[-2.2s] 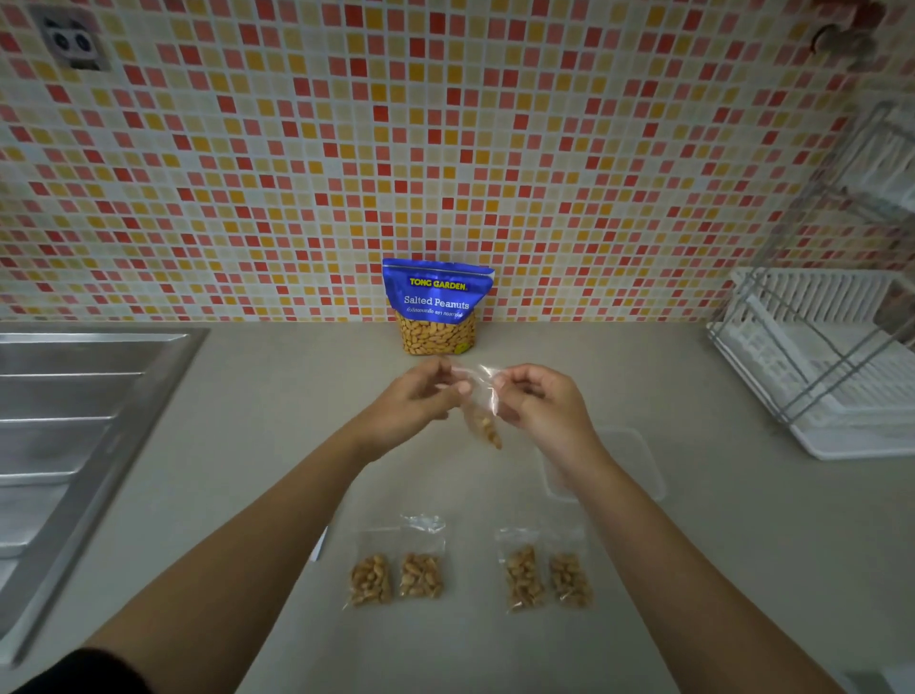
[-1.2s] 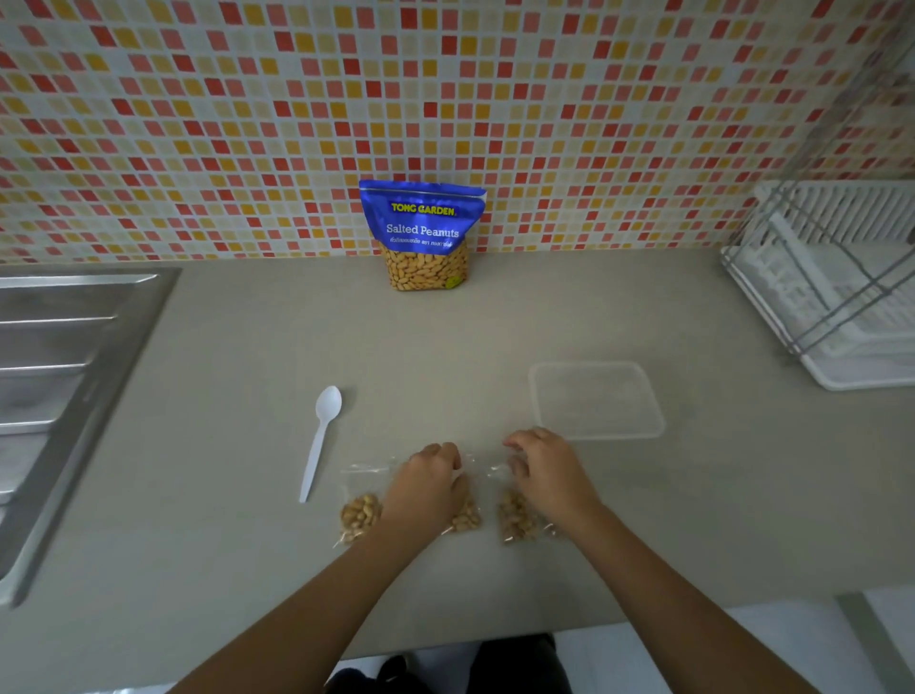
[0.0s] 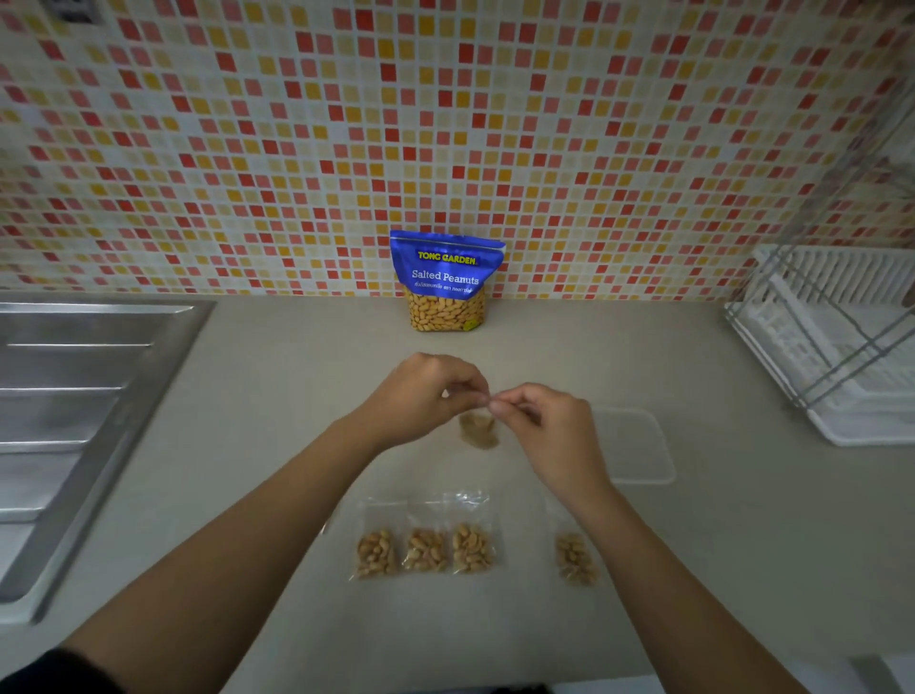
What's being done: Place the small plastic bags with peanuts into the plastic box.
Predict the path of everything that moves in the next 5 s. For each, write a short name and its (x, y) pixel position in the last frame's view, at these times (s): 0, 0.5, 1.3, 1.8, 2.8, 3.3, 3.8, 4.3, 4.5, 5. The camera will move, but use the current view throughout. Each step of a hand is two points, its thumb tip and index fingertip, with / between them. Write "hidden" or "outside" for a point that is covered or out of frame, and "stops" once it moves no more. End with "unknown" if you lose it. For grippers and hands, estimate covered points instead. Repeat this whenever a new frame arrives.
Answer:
small bag of peanuts: (479, 422) (474, 429) (402, 537) (434, 549) (404, 543) stops
small bag of peanuts: (573, 548) (573, 548) (573, 548) (566, 529) (552, 493) (485, 392) (469, 367) (470, 366) (474, 366) (465, 372)
left hand: (488, 397)/(486, 395) (463, 383)/(454, 382) (389, 541)/(377, 530) (452, 499)/(444, 496) (533, 467)/(526, 473) (479, 369)/(484, 353) (482, 330)/(482, 319) (474, 318)/(472, 316) (463, 318)/(455, 313) (452, 386)/(456, 361)
right hand: (491, 402)/(492, 402) (478, 392)/(475, 397) (421, 503)/(420, 501) (514, 502)/(512, 493) (568, 464)/(565, 460) (503, 362)/(511, 361) (484, 328)/(485, 324) (477, 322)/(478, 323) (472, 324)/(474, 327) (488, 333)/(487, 335)

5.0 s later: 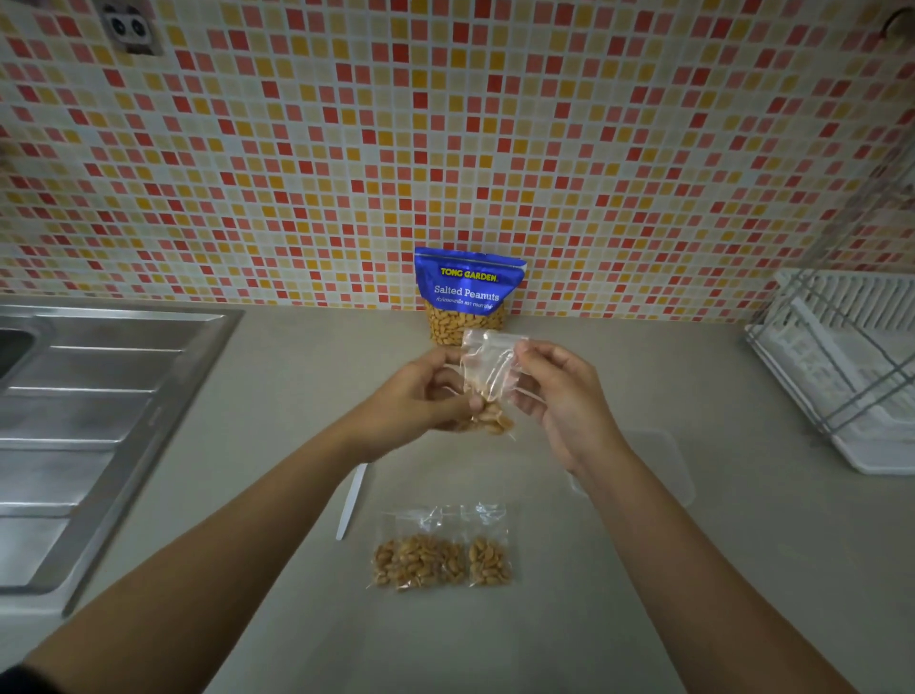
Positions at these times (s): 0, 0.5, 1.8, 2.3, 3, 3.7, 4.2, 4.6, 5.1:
small bag of peanuts: (489, 384) (470, 543) stops
clear plastic box: (639, 469) (639, 469) (570, 442) (461, 447) (470, 446) (470, 446) (461, 444) (468, 442) (472, 442)
clear plastic lid: (640, 467) (640, 467) (575, 438) (462, 441) (466, 402) (578, 421) (565, 454) stops
left hand: (476, 396)/(480, 372) (454, 534)/(449, 528) (525, 452)/(511, 436) (415, 464)/(404, 450) (421, 399)/(392, 387) (535, 368)/(524, 355) (414, 424)/(403, 423) (411, 426)/(397, 411) (410, 535)/(388, 526)
right hand: (513, 346)/(512, 348) (481, 506)/(484, 504) (605, 455)/(616, 449) (497, 454)/(512, 446) (522, 403)/(530, 385) (618, 469)/(622, 447) (606, 491)/(611, 482) (607, 485)/(618, 471) (459, 538)/(483, 509)

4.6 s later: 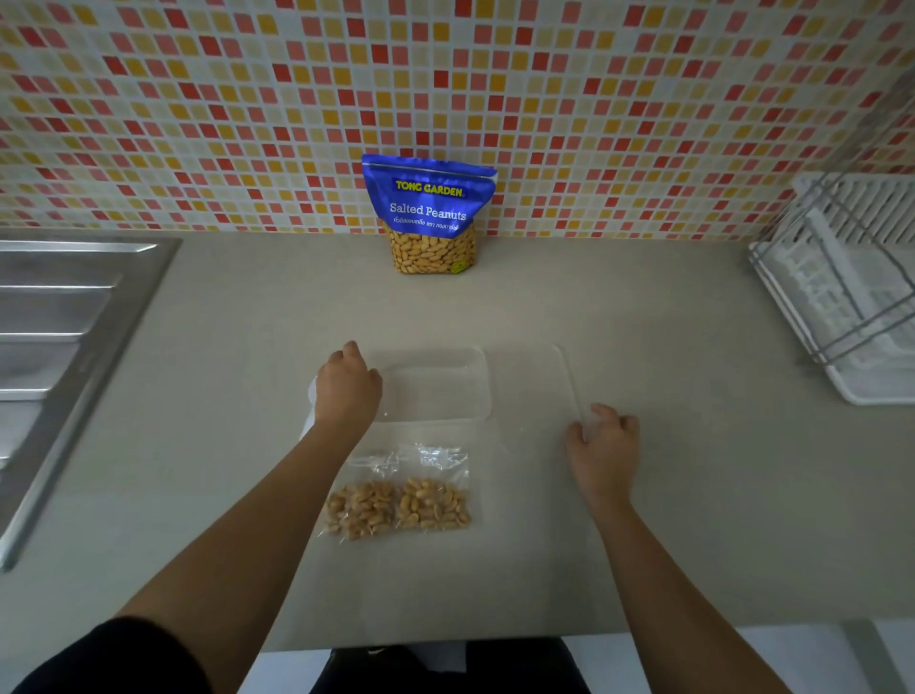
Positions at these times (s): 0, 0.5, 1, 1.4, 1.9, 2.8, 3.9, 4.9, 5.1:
small bag of peanuts: (336, 504) (336, 504) (336, 504) (336, 504) (336, 504) (336, 504) (336, 504) (351, 507) (367, 507)
small bag of peanuts: hidden hidden hidden (400, 496) (400, 496) (406, 498) (402, 399) stops
small bag of peanuts: (453, 495) (453, 495) (453, 495) (453, 495) (453, 495) (443, 494) (435, 393) stops
small bag of peanuts: (367, 498) (382, 499) (379, 493) (417, 388) (432, 400) (428, 398) hidden hidden hidden
small bag of peanuts: (420, 492) (426, 492) (433, 489) (463, 385) (464, 398) stops
left hand: (365, 369)/(351, 352) (364, 483)/(343, 473) (364, 468)/(368, 470) (397, 381)/(407, 374) (420, 393)/(421, 386) (393, 484)/(384, 468) (379, 418)/(381, 407) (342, 495)/(338, 478) (370, 479)/(381, 481)
right hand: (578, 426)/(591, 410) (416, 485)/(443, 454) (439, 468)/(433, 451) (463, 379)/(465, 367) (476, 397)/(473, 396) (441, 493)/(462, 483) (434, 392)/(436, 380) (492, 381)/(492, 393) (496, 382)/(494, 395)

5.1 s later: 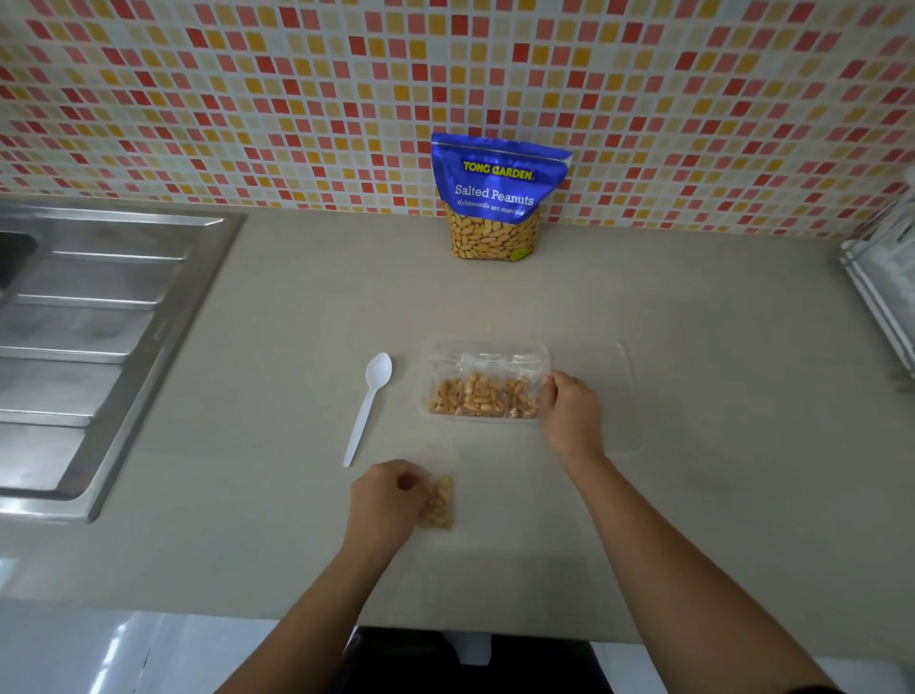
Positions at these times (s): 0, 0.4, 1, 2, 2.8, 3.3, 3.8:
small bag of peanuts: (435, 499) (507, 383) (501, 382) hidden hidden hidden hidden
clear plastic lid: (600, 393) (600, 393) (600, 393) (616, 375) (488, 370) (483, 381) (483, 383)
left hand: (426, 467)/(437, 470) (490, 371)/(496, 361) (487, 394)/(503, 367) (420, 376)/(413, 347) (426, 350)/(414, 332) (418, 373)/(415, 355) (414, 374)/(415, 358)
right hand: (554, 377)/(550, 390) (553, 380)/(547, 393) (553, 377)/(549, 391) (641, 391)/(678, 376) (548, 344)/(553, 328) (550, 363)/(553, 345) (546, 363)/(549, 349)

